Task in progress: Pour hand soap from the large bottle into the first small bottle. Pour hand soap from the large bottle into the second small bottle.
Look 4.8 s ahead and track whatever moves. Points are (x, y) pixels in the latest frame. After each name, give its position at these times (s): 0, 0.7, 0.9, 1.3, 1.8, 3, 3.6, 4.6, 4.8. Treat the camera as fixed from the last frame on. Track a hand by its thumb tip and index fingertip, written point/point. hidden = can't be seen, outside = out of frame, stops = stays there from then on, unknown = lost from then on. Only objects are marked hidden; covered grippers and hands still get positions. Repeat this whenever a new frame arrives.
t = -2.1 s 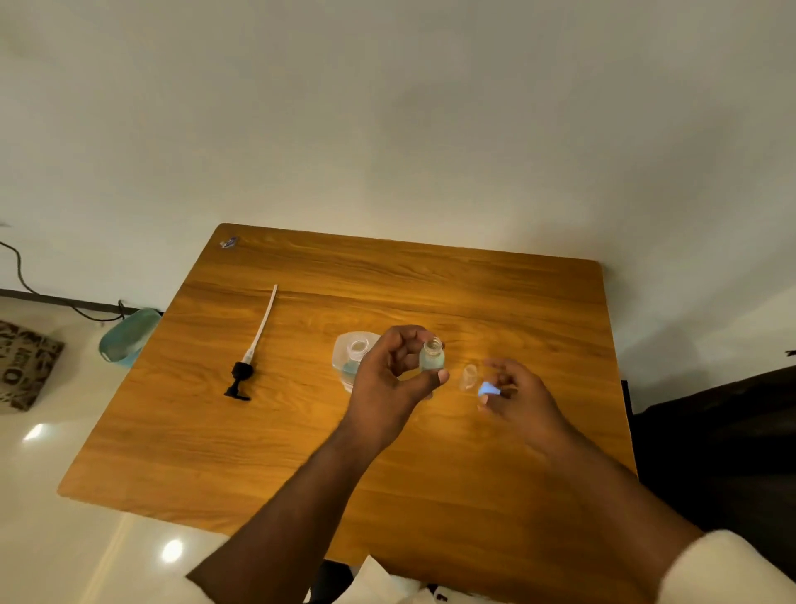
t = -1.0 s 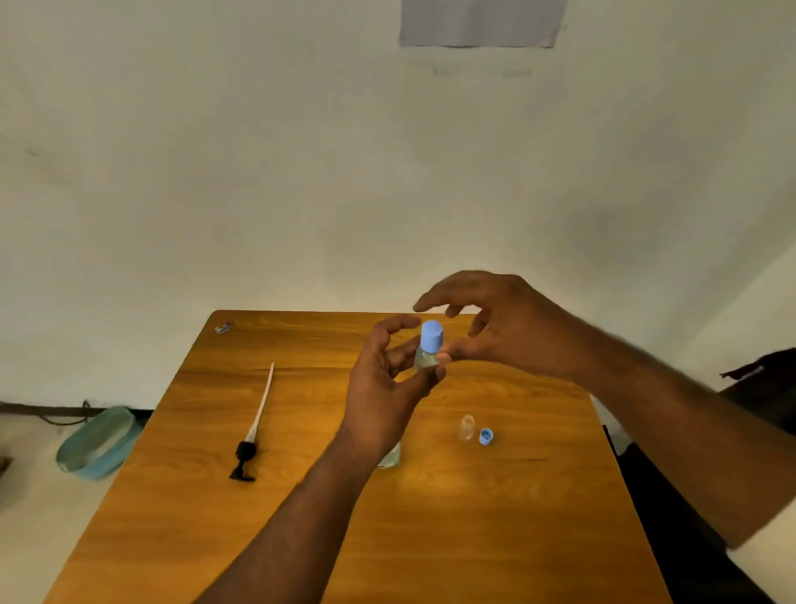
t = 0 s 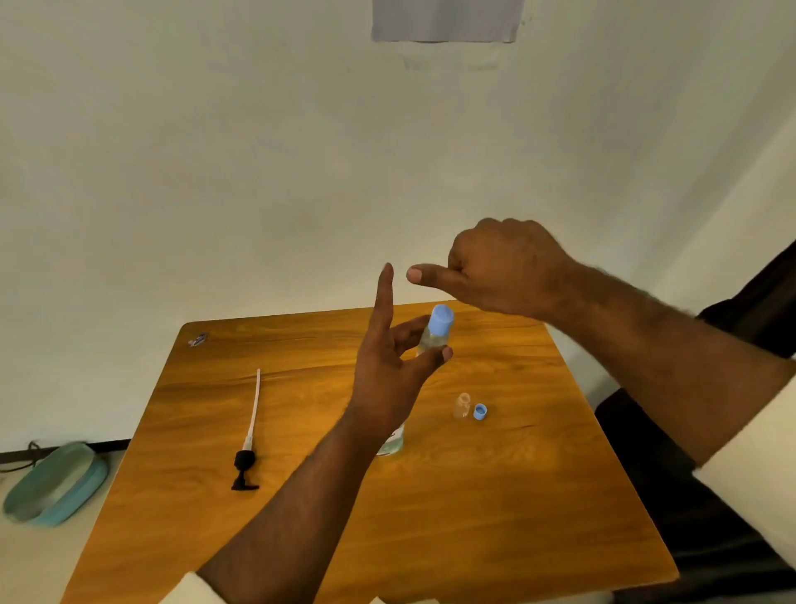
small clear bottle: (433, 340) (467, 354) (487, 365) (518, 396) (514, 405) (498, 413) stops
small clear bottle: (463, 405) (463, 405) (463, 405) (463, 405) (462, 409) (309, 392) (336, 347) (350, 317) (351, 315)
small blue cap: (440, 320) (473, 332) (490, 338) (527, 384) (520, 395) (503, 401) stops
large clear soap bottle: (392, 441) (392, 441) (392, 441) (392, 441) (392, 441) (369, 412) (376, 309) (386, 251) (387, 247)
left hand: (452, 347)/(386, 266) (479, 366)/(420, 287) (498, 377)/(456, 316) (482, 416)/(459, 384) (475, 418)/(455, 398) (322, 401)/(315, 373) (350, 362)/(337, 317) (358, 331)/(344, 278) (358, 329)/(346, 273)
right hand: (408, 270)/(471, 282) (453, 344)/(469, 333) (466, 339)/(500, 348) (515, 389)/(519, 384) (513, 400)/(505, 388) (347, 420)/(384, 379) (370, 339)/(386, 274) (382, 288)/(384, 224) (385, 283)/(384, 219)

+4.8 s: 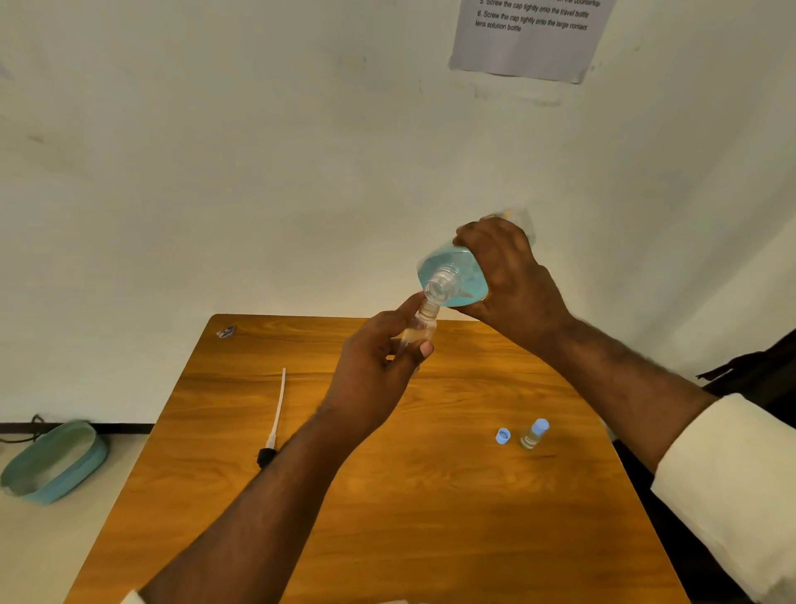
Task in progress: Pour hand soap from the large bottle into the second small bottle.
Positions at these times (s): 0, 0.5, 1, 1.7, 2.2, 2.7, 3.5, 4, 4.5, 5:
large clear soap bottle: (465, 265) (473, 258) (471, 253) (466, 254) (464, 253) (467, 250) stops

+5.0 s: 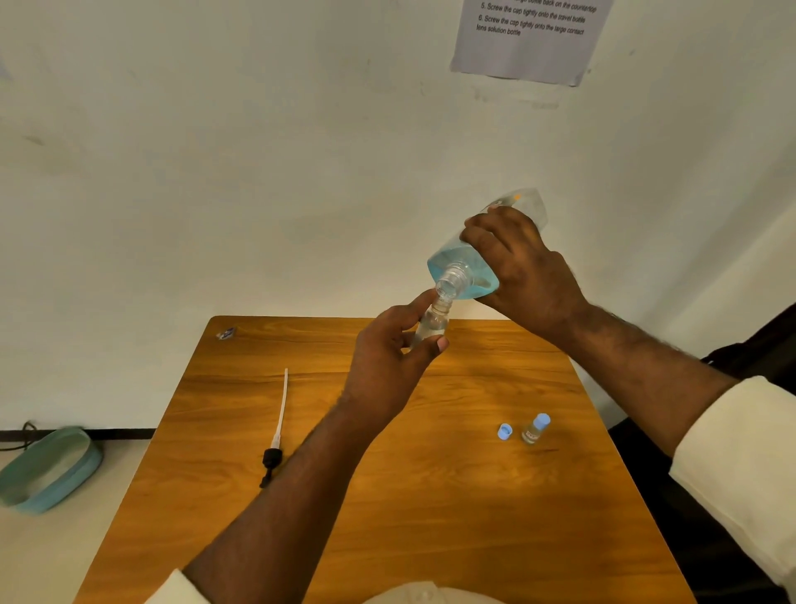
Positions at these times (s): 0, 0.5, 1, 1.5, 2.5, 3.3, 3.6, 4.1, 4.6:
small clear bottle: (433, 321) (435, 318) (436, 317) (439, 352) (491, 389) (488, 390) (485, 382) (495, 385) (517, 378)
small blue cap: (504, 431) (504, 431) (504, 431) (508, 430) (514, 428) (494, 434) (531, 350) (517, 366) (546, 361)
large clear soap bottle: (480, 249) (482, 248) (465, 280) (449, 378) (437, 408) stops
left hand: (446, 335)/(432, 282) (447, 332)/(434, 279) (446, 331)/(432, 282) (449, 370)/(436, 342) (502, 402)/(491, 381) (498, 405)/(490, 381) (495, 397)/(487, 369) (509, 396)/(501, 363) (531, 395)/(516, 347)
right hand: (469, 290)/(466, 234) (470, 285)/(469, 229) (445, 307)/(471, 250) (420, 395)/(447, 347) (495, 448)/(488, 437) (491, 432)/(484, 422) (522, 355)/(516, 335) (512, 369)/(491, 357) (531, 362)/(521, 349)

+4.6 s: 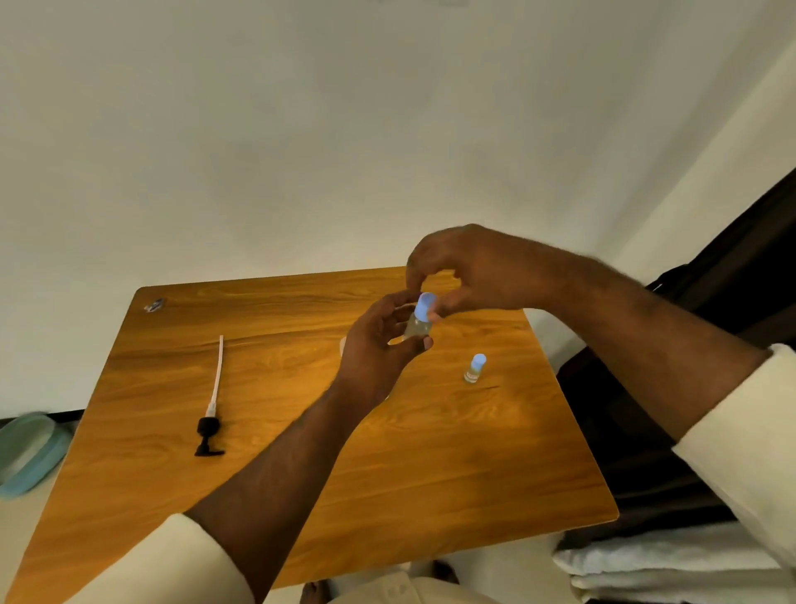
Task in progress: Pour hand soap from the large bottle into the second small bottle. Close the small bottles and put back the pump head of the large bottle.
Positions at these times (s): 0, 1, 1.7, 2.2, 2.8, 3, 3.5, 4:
small clear bottle: (418, 325) (507, 318) (510, 336) (493, 370) (489, 373) stops
small blue cap: (425, 306) (532, 292) (514, 318) (500, 358) stops
black pump head with tube: (209, 422) (209, 422) (209, 422) (209, 422) (209, 422) (209, 422) (214, 420) (232, 397)
left hand: (433, 341)/(418, 292) (519, 330)/(512, 302) (499, 363)/(474, 328) (464, 396)/(444, 367) (424, 419)/(410, 392) (363, 453)/(355, 428) (177, 465)/(172, 445) (175, 428)/(171, 415)
right hand: (418, 308)/(411, 295) (503, 305)/(503, 283) (504, 331)/(516, 322) (497, 364)/(498, 362) (430, 369)/(418, 344) (356, 422)/(346, 393) (221, 432)/(191, 427) (221, 412)/(208, 407)

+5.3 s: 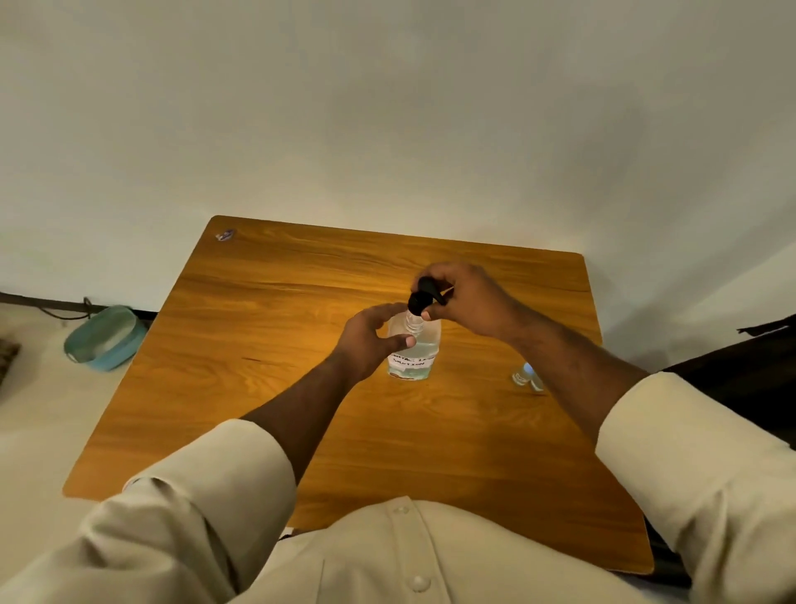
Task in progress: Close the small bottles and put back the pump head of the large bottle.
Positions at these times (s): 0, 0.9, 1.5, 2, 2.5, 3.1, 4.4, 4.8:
large clear soap bottle: (414, 346) (410, 348) (409, 345) (407, 346) (405, 346) (401, 344) stops
black pump head with tube: (423, 299) (413, 308) (413, 310) (413, 313) (410, 314) (408, 310) (399, 314) (396, 314)
right hand: (422, 316)/(413, 291) (404, 320)/(413, 307) (422, 322)/(431, 311) (433, 325)/(422, 293) (433, 331)/(410, 294) (438, 312)/(413, 281) (420, 323)/(400, 313) (412, 325)/(404, 315)

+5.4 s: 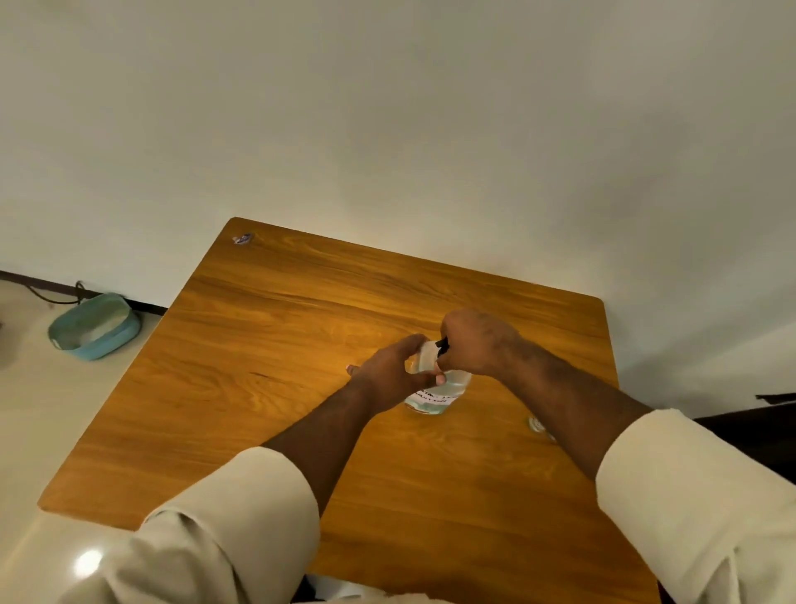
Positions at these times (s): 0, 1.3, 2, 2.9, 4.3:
small clear bottle: (536, 423) (536, 423) (536, 423) (536, 423) (567, 298)
small clear bottle: (560, 430) (560, 430) (560, 430) (560, 430) (596, 305)
small blue cap: (555, 415) (555, 415) (555, 415) (555, 415) (580, 285)
small blue cap: (576, 422) (576, 422) (576, 422) (576, 422) (606, 294)
large clear soap bottle: (439, 381) (241, 224) (220, 173) (313, 228) hidden
black pump head with tube: (443, 345) (239, 191) (211, 137) (298, 183) hidden
left hand: (450, 374)/(436, 343) (249, 307)/(253, 278) (247, 262)/(250, 236) (529, 445)/(521, 392) (570, 307)/(568, 291)
right hand: (437, 362)/(443, 343) (278, 266)/(290, 227) (258, 215)/(276, 170) (615, 430)/(590, 402) (589, 313)/(595, 308)

